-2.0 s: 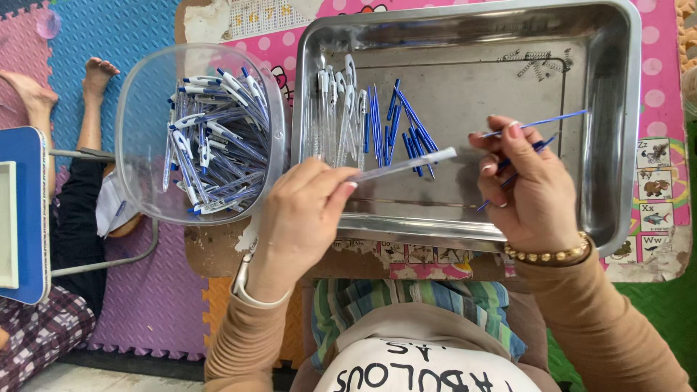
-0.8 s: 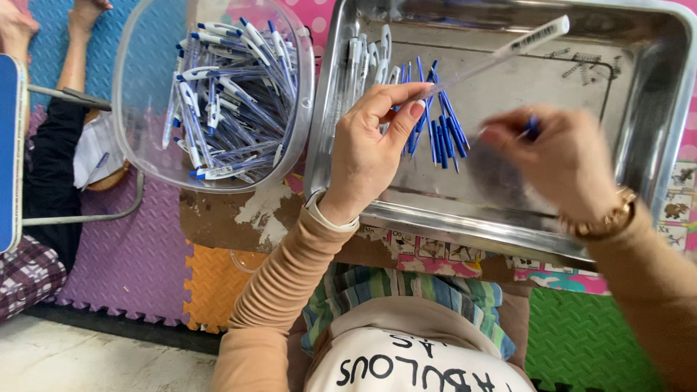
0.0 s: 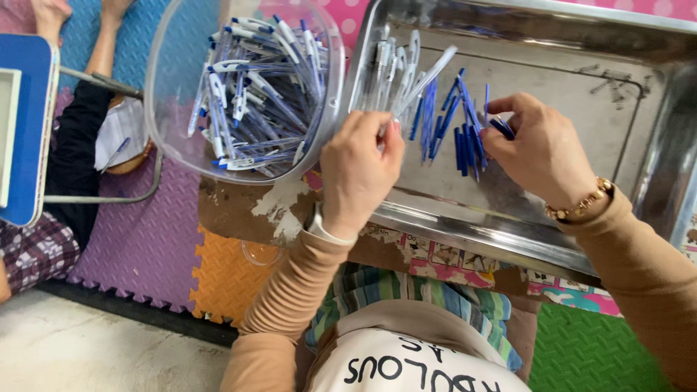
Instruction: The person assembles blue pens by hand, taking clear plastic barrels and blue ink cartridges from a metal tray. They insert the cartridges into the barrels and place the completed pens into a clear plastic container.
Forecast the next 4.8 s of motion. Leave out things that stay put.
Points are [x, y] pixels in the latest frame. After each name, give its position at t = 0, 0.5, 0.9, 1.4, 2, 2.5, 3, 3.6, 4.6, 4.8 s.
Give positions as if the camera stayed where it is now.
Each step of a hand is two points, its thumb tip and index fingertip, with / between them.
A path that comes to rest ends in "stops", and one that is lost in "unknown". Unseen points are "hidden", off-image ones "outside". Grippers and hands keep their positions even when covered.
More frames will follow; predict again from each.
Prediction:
clear pen barrel: [423, 84] [423, 106] [423, 106] [444, 96] [414, 110] stops
thin blue ink cartridge: [501, 127] [511, 130] [473, 132] [451, 99] hidden hidden hidden hidden [566, 167] [639, 170]
clear pen barrel with white clip: hidden hidden hidden hidden [346, 125] [439, 151] [432, 154] [431, 155] [474, 184] [453, 184]
blue pen plunger: hidden hidden hidden hidden hidden hidden hidden hidden [532, 154] [636, 128]
left hand: [394, 125]/[391, 127] [401, 180]/[389, 154] [281, 100]/[272, 86] [274, 91]/[269, 94] [352, 148]/[348, 95] [434, 176]/[437, 134] [429, 174]/[434, 135] [432, 171]/[430, 133] [443, 189]/[477, 188] [427, 195]/[456, 189]
right hand: [489, 130]/[489, 117] [483, 138]/[482, 125] [454, 134]/[455, 127] [437, 110]/[456, 132] [423, 114]/[403, 112] [459, 151]/[457, 142] [447, 156]/[445, 152] [447, 154]/[442, 140] [565, 140]/[532, 134] outside/[672, 83]

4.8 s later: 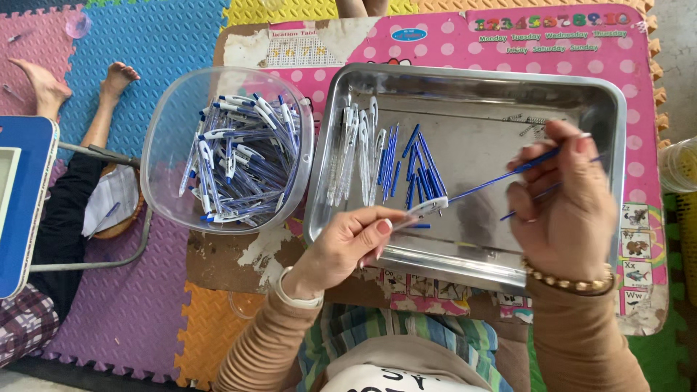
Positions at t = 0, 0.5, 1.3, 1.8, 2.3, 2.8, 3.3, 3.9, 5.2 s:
thin blue ink cartridge: [548, 192] [550, 202] [520, 202] [559, 150] [512, 174] [466, 169] [450, 181] [516, 166] [425, 223]
clear pen barrel with white clip: [408, 216] [383, 207] [423, 190] [411, 166] [362, 146] hidden hidden hidden hidden
blue ink cartridge: [490, 183] [491, 174] [491, 183] [527, 177] [487, 194] [453, 193] [451, 223] [395, 218] [395, 202]
blue pen plunger: [538, 160] [547, 165] [533, 165] [528, 130] [470, 156] [437, 155] [428, 185] hidden hidden
left hand: [387, 226]/[413, 220] [369, 213]/[383, 204] [423, 208]/[416, 217] [408, 181]/[409, 174] [359, 181]/[361, 136] [380, 181]/[373, 158] [391, 191]/[384, 194] [415, 215]/[410, 197] [227, 180]/[200, 145]
right hand: [578, 138]/[554, 125] [588, 152]/[566, 144] [493, 176]/[479, 172] [519, 162]/[514, 150] [474, 187]/[466, 183] [439, 179]/[438, 188] [424, 204]/[419, 174] [490, 168]/[489, 164] [431, 230]/[405, 219]

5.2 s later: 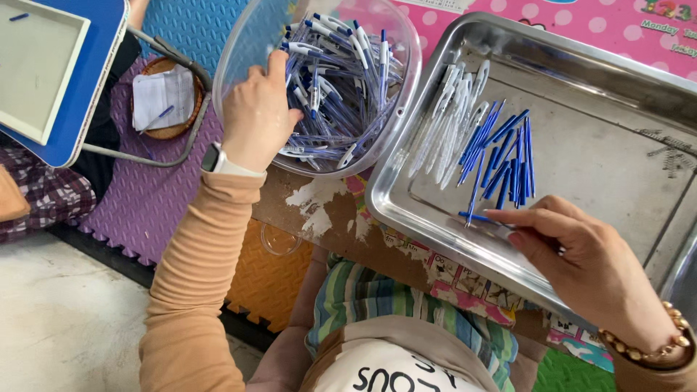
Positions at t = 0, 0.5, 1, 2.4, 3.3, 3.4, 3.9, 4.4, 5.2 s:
thin blue ink cartridge: [512, 226] [507, 197] [507, 202] [564, 200] hidden hidden hidden hidden [642, 253]
clear pen barrel with white clip: hidden [409, 141] [490, 195] [493, 197] [503, 205] [502, 211] [505, 215] [506, 212] [569, 217]
blue pen plunger: hidden hidden hidden hidden hidden hidden [549, 174] [541, 169] [643, 213]
left hand: [296, 114]/[281, 66] [404, 170]/[416, 129] [478, 216]/[499, 175] [476, 214]/[499, 181] [491, 224]/[511, 189] [492, 226]/[513, 192] [487, 233]/[510, 202] [493, 229]/[510, 194] [519, 217]/[555, 205]
right hand: [518, 236]/[488, 215] [509, 213]/[507, 195] [511, 209]/[508, 194] [532, 196]/[519, 182] [551, 208]/[530, 188] [530, 213]/[523, 206] [527, 221]/[522, 215] [522, 214]/[515, 207] [687, 218]/[649, 193]

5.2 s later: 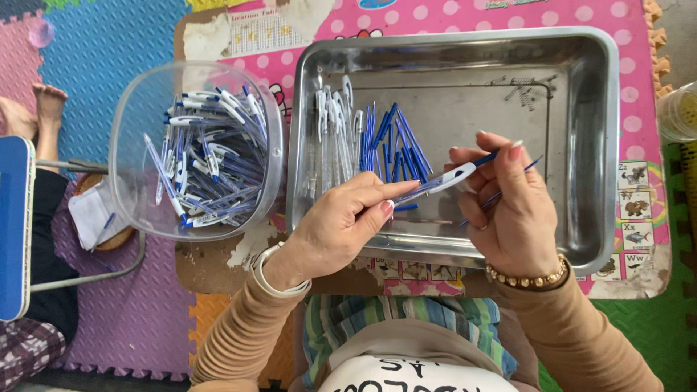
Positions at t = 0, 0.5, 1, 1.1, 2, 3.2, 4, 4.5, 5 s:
thin blue ink cartridge: [501, 192] [515, 203] [504, 184] [502, 190] [487, 189] hidden [441, 194] [439, 192] [416, 221]
clear pen barrel with white clip: [430, 186] [405, 187] [439, 178] [417, 177] [420, 155] [360, 128] hidden hidden hidden
blue ink cartridge: hidden hidden hidden [445, 196] [427, 188] [383, 185] stops
blue pen plunger: [487, 159] [510, 159] [483, 178] [482, 192] hidden [440, 205] [421, 196] [420, 188] [420, 188]
left hand: [387, 205]/[412, 182] [364, 199]/[391, 183] [418, 171]/[436, 154] [395, 166]/[407, 143] [398, 177]/[393, 182] [351, 164]/[349, 130] [380, 201]/[377, 183] [189, 170]/[214, 151] [172, 188]/[171, 177]
right hand: [516, 150]/[484, 141] [540, 141]/[516, 138] [467, 186]/[453, 174] [455, 198]/[445, 190] [453, 197]/[444, 193] [506, 126]/[517, 125] [425, 204]/[437, 193] [449, 200]/[423, 175] [405, 227]/[389, 219]

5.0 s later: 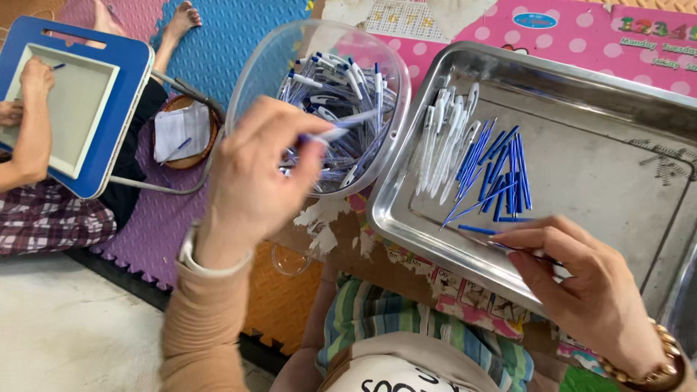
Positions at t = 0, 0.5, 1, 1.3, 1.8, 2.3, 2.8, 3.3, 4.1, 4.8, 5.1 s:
thin blue ink cartridge: [528, 254] [474, 250] [526, 226] [524, 228] [522, 223] [520, 217] hidden hidden hidden hidden [583, 232]
clear pen barrel with white clip: [340, 127] [482, 186] [481, 211] [485, 214] [481, 210] [482, 207] [525, 211] [494, 199] [488, 218] [487, 220] [494, 215]
blue pen plunger: hidden hidden hidden hidden hidden hidden hidden hidden [513, 171] [507, 173] [557, 183]
left hand: [322, 138]/[325, 128] [483, 218]/[501, 180] [486, 222]/[499, 174] [488, 228]/[500, 178] [476, 228]/[485, 190] [491, 217]/[489, 178] [490, 230]/[506, 203] [470, 219]/[487, 196] [485, 225]/[495, 200] [488, 231]/[491, 205] [483, 225]/[500, 206]
right hand: [513, 255]/[498, 241] [480, 255]/[471, 250] [517, 219]/[508, 213] [504, 215]/[497, 209] [503, 216]/[493, 212] [501, 205]/[496, 197] [543, 198]/[532, 196] [569, 199]/[538, 188] [505, 223]/[503, 211] [504, 220]/[506, 213] [550, 220]/[537, 203]

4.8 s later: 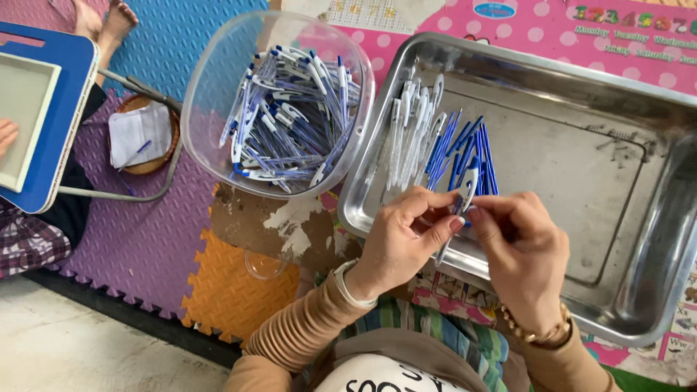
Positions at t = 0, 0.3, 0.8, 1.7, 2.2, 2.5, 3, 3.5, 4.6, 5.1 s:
thin blue ink cartridge: hidden [548, 219] [641, 224] [591, 244] [542, 181] [543, 179] [581, 207] [588, 214] [587, 204] [672, 217]
clear pen barrel with white clip: [457, 212] [463, 207] [468, 213] [450, 193] [449, 163] [453, 169] [536, 183] [514, 181] [590, 182] [582, 222]
blue ink cartridge: hidden hidden hidden [552, 205] [482, 200] [458, 211] hidden hidden hidden hidden
blue pen plunger: [474, 163] [522, 172] [614, 188] [570, 227] [508, 175] hidden hidden hidden hidden hidden
left hand: [458, 223]/[460, 197] [453, 218]/[469, 197] [453, 220]/[477, 212] [443, 204]/[451, 189] [431, 175]/[450, 149] [436, 179]/[449, 164] [515, 170]/[504, 188] [501, 173]/[548, 148] [556, 211]/[573, 182] [568, 222]/[565, 207]
right hand: [474, 210]/[475, 204] [517, 209]/[504, 192] [668, 179]/[632, 175] [591, 201]/[570, 197] [506, 172]/[486, 171] [509, 170]/[494, 153] [545, 184]/[518, 176] [533, 208]/[513, 196] [534, 208]/[550, 212] [597, 200]/[623, 179]

